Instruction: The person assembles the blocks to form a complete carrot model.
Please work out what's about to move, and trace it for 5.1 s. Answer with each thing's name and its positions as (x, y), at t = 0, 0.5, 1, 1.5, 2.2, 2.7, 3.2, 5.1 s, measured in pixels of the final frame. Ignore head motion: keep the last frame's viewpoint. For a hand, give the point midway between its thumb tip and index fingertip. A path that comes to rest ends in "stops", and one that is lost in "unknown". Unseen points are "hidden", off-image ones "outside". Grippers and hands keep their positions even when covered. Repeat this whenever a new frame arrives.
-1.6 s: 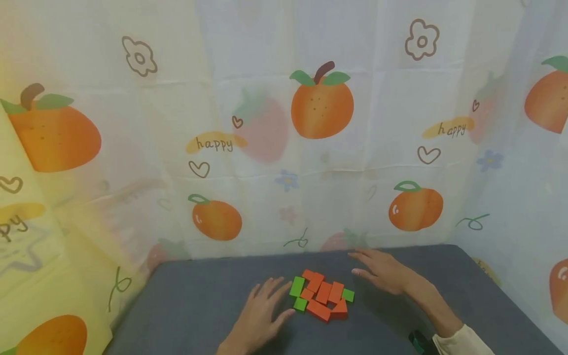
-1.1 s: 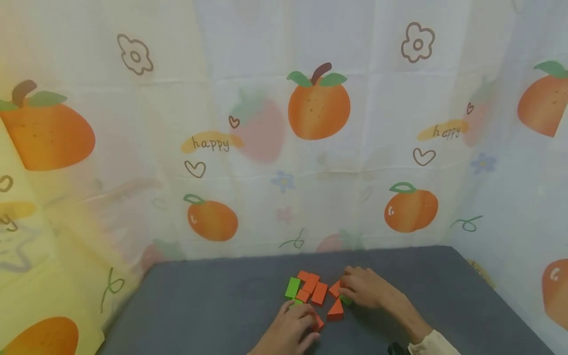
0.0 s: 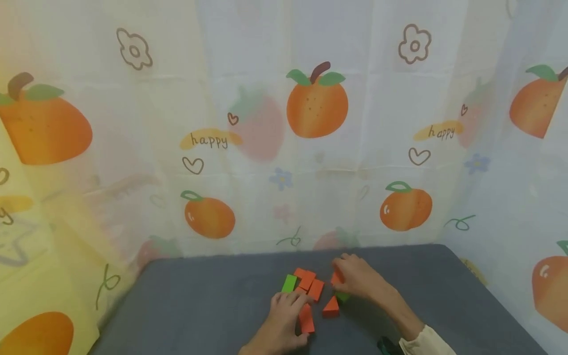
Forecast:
orange rectangular block: (306, 319) (289, 347) (297, 347) (297, 347) (299, 347) (299, 347) (299, 348) (301, 342)
orange rectangular block: (337, 278) (322, 339) (311, 346) stops
left hand: (308, 318) (289, 343) (295, 338) (298, 335) (303, 332) (304, 331) (305, 329) outside
right hand: (326, 277) (309, 340) (298, 345) (289, 346) (292, 346) (294, 345) (297, 346) (307, 293)

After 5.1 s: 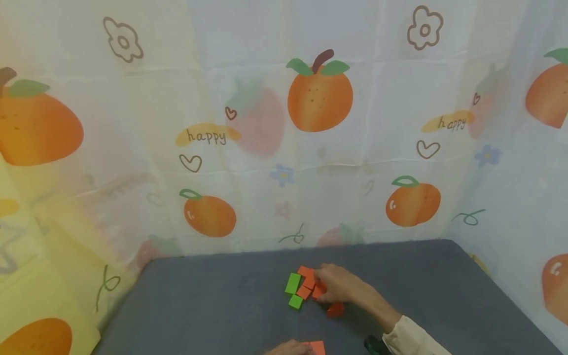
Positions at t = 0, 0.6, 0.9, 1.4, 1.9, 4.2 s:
orange rectangular block: (319, 290) (330, 325) (337, 349) stops
right hand: (312, 293) (323, 330) (326, 351) (320, 351) (318, 349) (295, 295)

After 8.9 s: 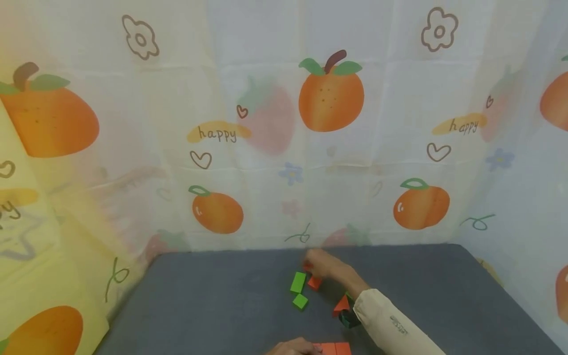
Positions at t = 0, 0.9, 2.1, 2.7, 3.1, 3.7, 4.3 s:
right hand: (302, 269) (302, 268) outside outside outside (321, 307) (313, 275)

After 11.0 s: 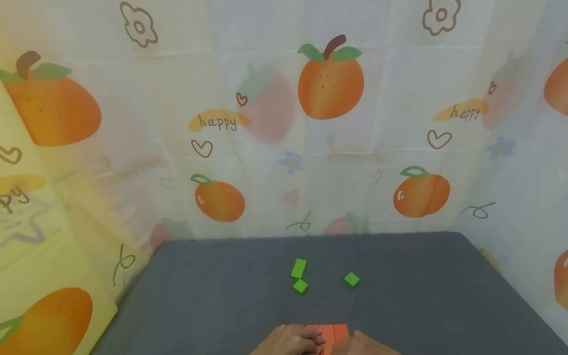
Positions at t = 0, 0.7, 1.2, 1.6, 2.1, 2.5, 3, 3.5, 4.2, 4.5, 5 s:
green rectangular block: (299, 268) (298, 268) (311, 269) (325, 293) (325, 316) stops
small green square block: (351, 279) (351, 279) (351, 279) (351, 279) (351, 279) (351, 279) (351, 279) (351, 279) (358, 285) (345, 302) (341, 307)
right hand: outside (302, 267) (311, 267) (323, 297) (318, 311) (318, 312) (317, 312) (326, 295) (350, 288) (338, 302) (334, 310)

